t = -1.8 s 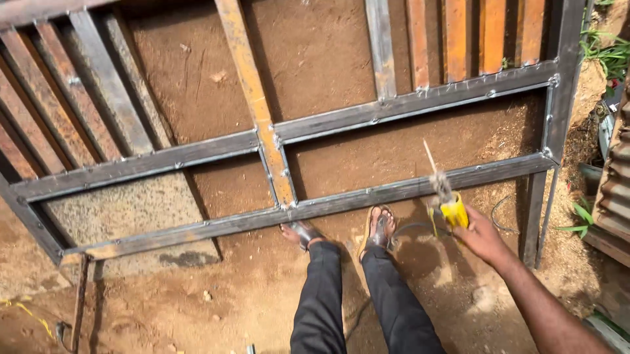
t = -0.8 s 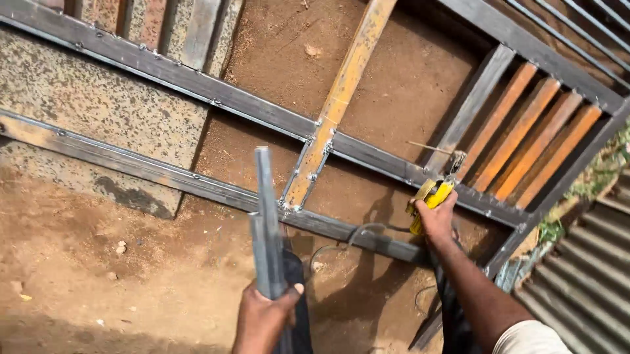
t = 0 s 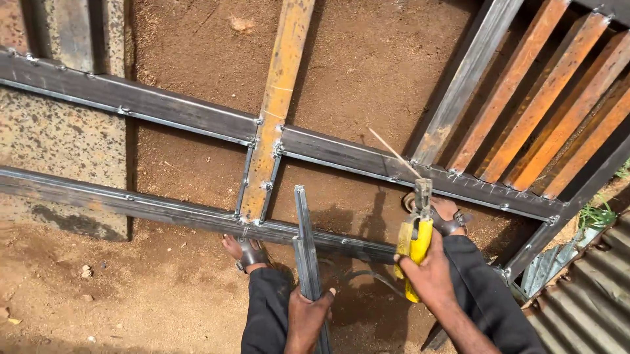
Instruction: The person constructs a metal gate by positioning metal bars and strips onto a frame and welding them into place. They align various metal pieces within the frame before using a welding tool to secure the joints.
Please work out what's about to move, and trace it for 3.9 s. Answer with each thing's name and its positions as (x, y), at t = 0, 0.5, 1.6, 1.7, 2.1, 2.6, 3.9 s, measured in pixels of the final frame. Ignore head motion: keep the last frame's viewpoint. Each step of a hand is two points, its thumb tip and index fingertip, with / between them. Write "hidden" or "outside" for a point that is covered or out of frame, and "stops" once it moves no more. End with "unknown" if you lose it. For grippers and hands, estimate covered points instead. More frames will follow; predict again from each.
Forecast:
yellow welding electrode holder: (416, 234) (416, 254) (418, 252) (418, 252) (417, 251) (415, 251) (468, 233)
bundle of thin steel strips: (308, 267) (279, 236) (260, 161) (259, 160) (258, 161) (255, 159) (271, 135)
left hand: (334, 291)/(324, 292) (299, 249)/(279, 247) (266, 181)/(239, 177) (258, 181)/(240, 177) (243, 180)/(240, 174) (254, 171)/(241, 168) (263, 157)/(261, 151)
right hand: (401, 257)/(424, 227) (396, 285)/(422, 247) (396, 278)/(420, 242) (395, 279)/(419, 243) (395, 277)/(420, 241) (394, 277)/(419, 242) (438, 253)/(471, 225)

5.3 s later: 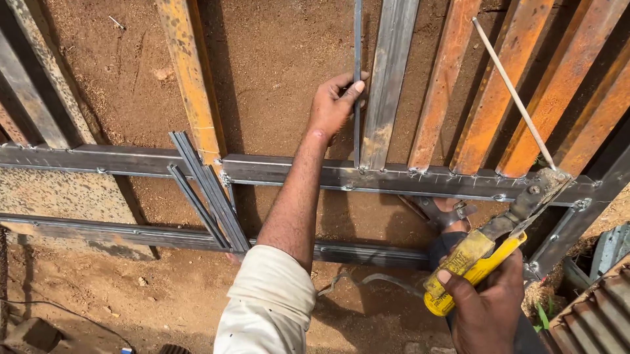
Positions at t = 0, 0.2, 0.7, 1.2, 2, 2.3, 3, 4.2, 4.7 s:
yellow welding electrode holder: (487, 248) (483, 248) (479, 243) (473, 239) (475, 239) (476, 237) (464, 115) (449, 96) (461, 135)
single thin steel strip: (357, 84) (360, 88) (364, 67) (365, 65) (367, 67) (366, 68) (368, 64) (367, 61) (362, 62)
right hand: (442, 271)/(479, 238) (438, 271)/(475, 237) (438, 272)/(471, 236) (434, 268)/(468, 232) (436, 268)/(468, 233) (437, 265)/(470, 231) (425, 158)/(487, 104) (412, 139)/(468, 76) (418, 184)/(482, 121)

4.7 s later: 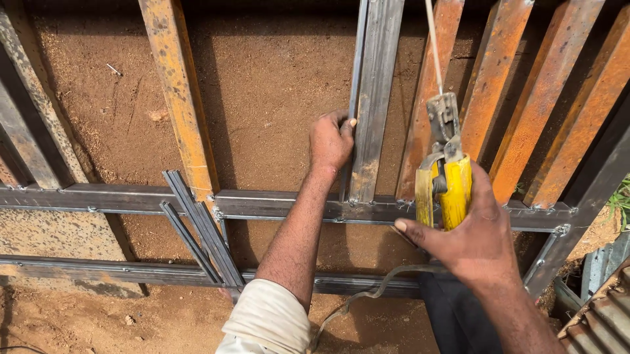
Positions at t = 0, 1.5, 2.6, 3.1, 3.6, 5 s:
yellow welding electrode holder: (445, 177) (374, 326) hidden hidden hidden (560, 317)
single thin steel strip: (353, 100) (239, 311) (359, 325) (368, 264) (331, 282) (373, 302)
left hand: (350, 124)/(349, 117) (284, 311)/(277, 303) (370, 348)/(366, 331) (288, 276)/(278, 268) (342, 309)/(344, 300) (381, 309)/(379, 294)
right hand: (407, 223)/(464, 163) (362, 347)/(371, 335) unknown

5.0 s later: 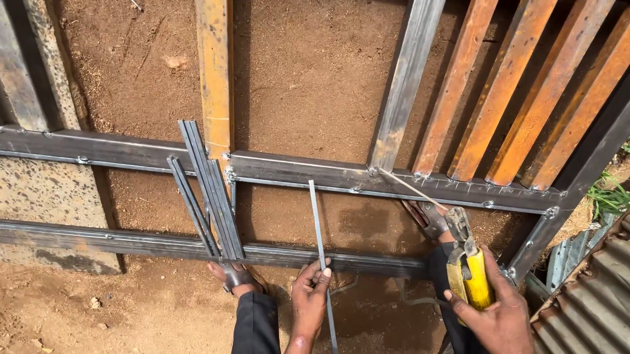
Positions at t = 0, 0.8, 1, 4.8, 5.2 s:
yellow welding electrode holder: (468, 265) (462, 274) (457, 276) outside outside
single thin steel strip: (323, 267) (320, 274) (317, 276) outside outside
left hand: (329, 273)/(329, 262) (325, 275)/(326, 265) (323, 276)/(325, 268) outside outside
right hand: (451, 294)/(481, 249) (445, 306)/(480, 250) (442, 302)/(477, 250) outside outside/(159, 318)

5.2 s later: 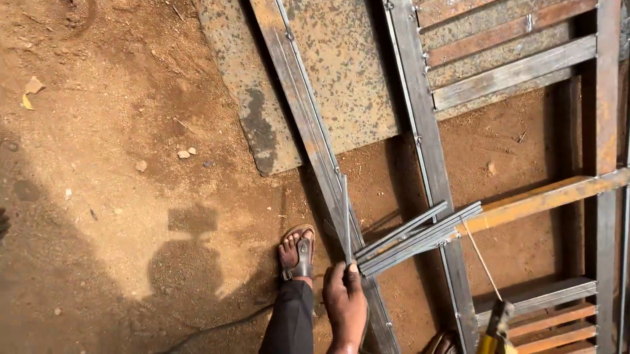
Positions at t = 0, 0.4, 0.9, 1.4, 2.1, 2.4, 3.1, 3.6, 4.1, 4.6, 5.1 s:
yellow welding electrode holder: (496, 336) outside outside outside outside outside outside (551, 331) (561, 319) (566, 328) (557, 326)
single thin steel strip: (348, 251) (408, 294) (487, 277) (492, 255) (500, 256) (498, 253) (498, 252) (501, 254) stops
left hand: (348, 264)/(349, 263) (415, 299)/(413, 293) (486, 288)/(481, 273) (492, 261)/(491, 253) (496, 265)/(495, 255) (493, 260)/(493, 252) (493, 259)/(491, 251) (494, 262)/(494, 254) stops
right hand: (488, 318)/(476, 295) outside outside outside outside outside outside (533, 325)/(563, 337) (542, 316)/(572, 326) (572, 331)/(558, 319) (555, 327)/(555, 324)

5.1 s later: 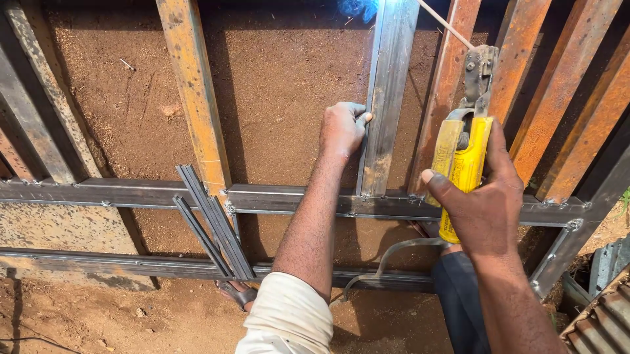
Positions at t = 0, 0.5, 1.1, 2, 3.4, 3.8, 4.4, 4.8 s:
yellow welding electrode holder: (466, 141) (443, 134) (457, 139) (454, 140) (450, 137) (485, 178) (421, 329) (403, 318)
single thin steel strip: (370, 97) (369, 98) (369, 97) (368, 100) (369, 99) (362, 97) (365, 127) (362, 137)
left hand: (371, 115)/(367, 112) (372, 115)/(368, 110) (371, 114)/(367, 108) (371, 113)/(368, 107) (373, 113)/(367, 108) (360, 155)/(355, 154) (364, 164)/(356, 161) (361, 168)/(351, 161)
right hand: (430, 175)/(487, 119) (406, 175)/(474, 113) (424, 174)/(483, 119) (421, 174)/(480, 122) (414, 174)/(478, 117) (443, 211)/(524, 161) outside/(447, 312) (381, 351)/(424, 297)

